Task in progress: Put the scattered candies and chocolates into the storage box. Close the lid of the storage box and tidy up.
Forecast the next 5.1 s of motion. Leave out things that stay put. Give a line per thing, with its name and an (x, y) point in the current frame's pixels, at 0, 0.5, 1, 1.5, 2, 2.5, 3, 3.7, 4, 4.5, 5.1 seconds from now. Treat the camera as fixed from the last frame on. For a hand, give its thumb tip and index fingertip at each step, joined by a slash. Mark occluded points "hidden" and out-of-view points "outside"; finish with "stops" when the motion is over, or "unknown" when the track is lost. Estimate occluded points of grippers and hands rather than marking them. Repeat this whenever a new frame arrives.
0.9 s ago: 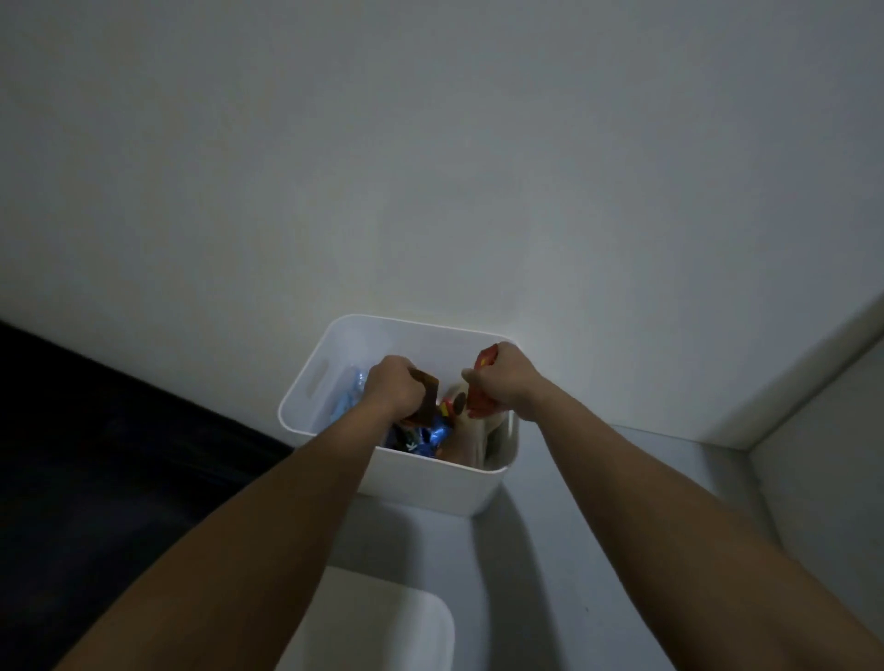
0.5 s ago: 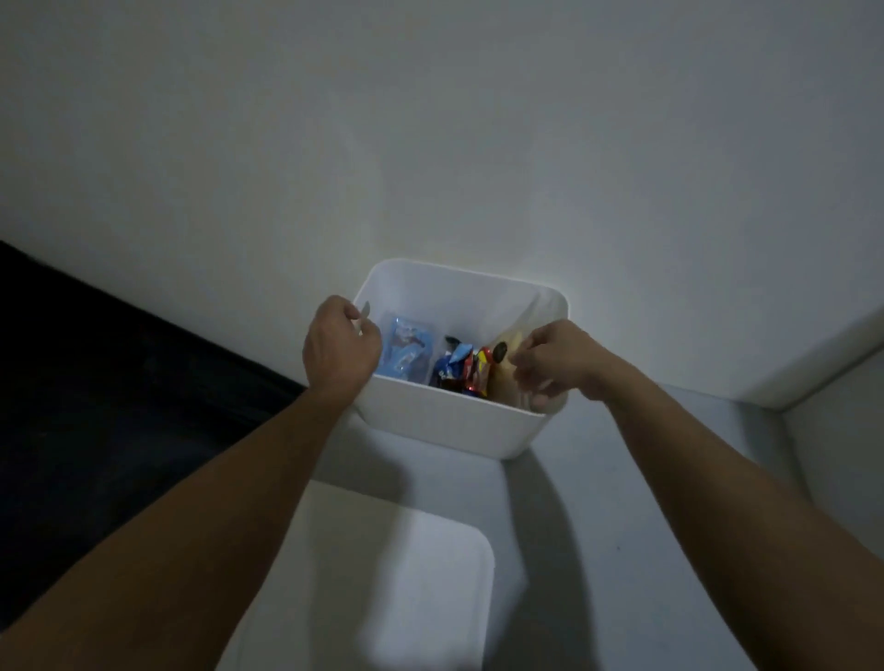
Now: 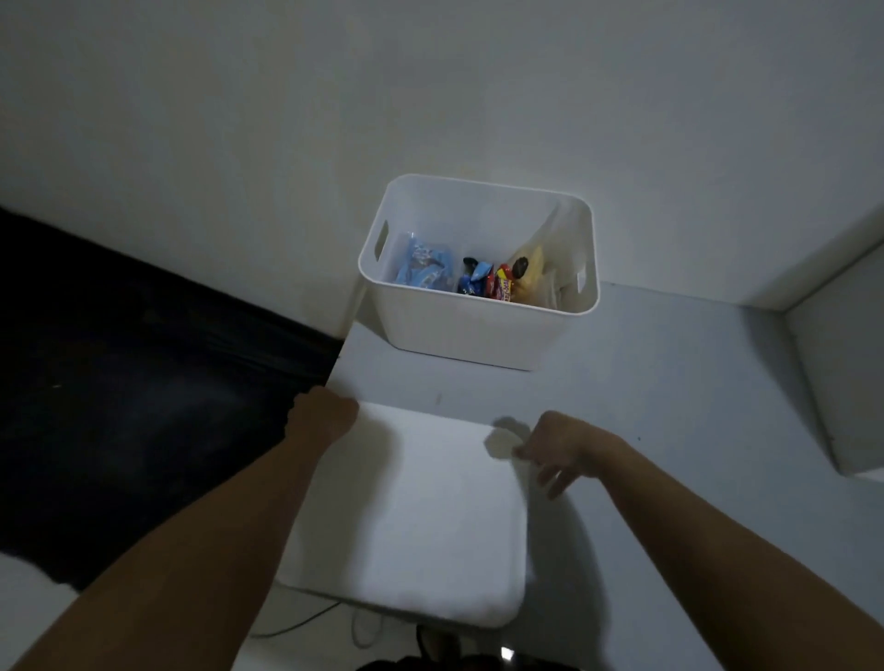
white plastic lid: (412, 509) (424, 519) (464, 400) (487, 230) (486, 232) (480, 234) (482, 235) (484, 235) (485, 235) (488, 240) (487, 246)
left hand: (345, 406)/(331, 413) (340, 458)/(312, 455) (339, 336)/(332, 328) (364, 213)/(368, 208) (386, 214)/(395, 209) (427, 225)/(411, 206) (474, 248)/(454, 219) (436, 212)/(428, 186) (441, 207)/(425, 179) (447, 207)/(433, 179) (471, 302)/(475, 228)
right hand: (517, 454)/(532, 462) (515, 492)/(530, 485) (608, 379)/(608, 360) (616, 229)/(607, 234) (596, 237)/(590, 247) (554, 249)/(567, 233) (517, 256)/(536, 237) (518, 256)/(537, 233) (514, 246)/(540, 223) (508, 242)/(556, 202) (512, 315)/(532, 242)

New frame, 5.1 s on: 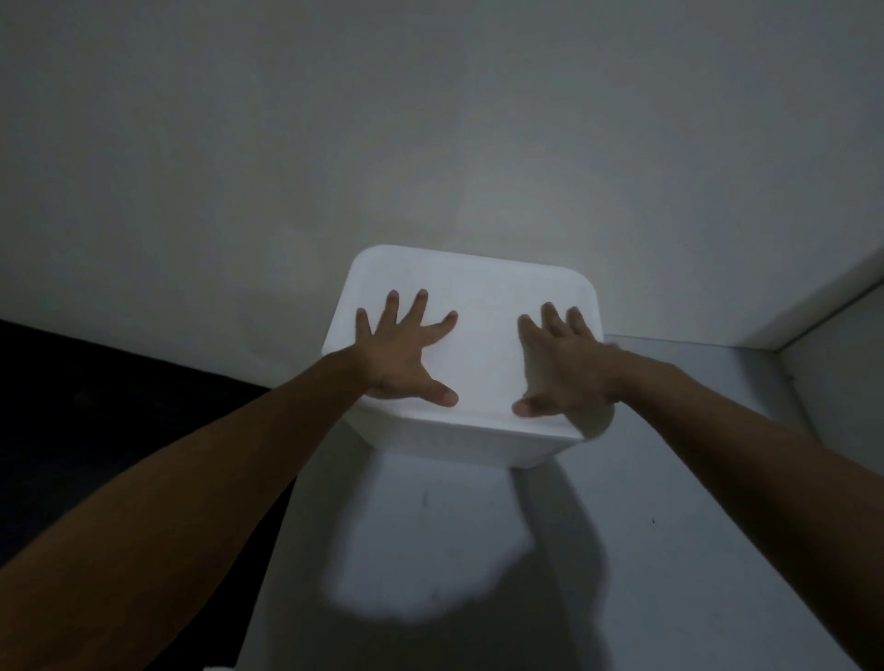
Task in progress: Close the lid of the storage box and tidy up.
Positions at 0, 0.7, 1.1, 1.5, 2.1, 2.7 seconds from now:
white plastic lid: (470, 339) (470, 340) (472, 325) (470, 317) stops
white plastic storage box: (463, 441) (462, 446) (468, 427) (466, 419) (459, 415) (456, 413)
left hand: (457, 402)/(452, 307) (451, 433)/(456, 327) (454, 419)/(460, 314) (454, 408)/(459, 307) (427, 329)/(388, 273) (358, 291)/(347, 272)
right hand: (507, 416)/(518, 317) (517, 449)/(525, 331) (526, 429)/(525, 314) (525, 419)/(524, 307) (519, 363)/(552, 309) (595, 321)/(598, 296)

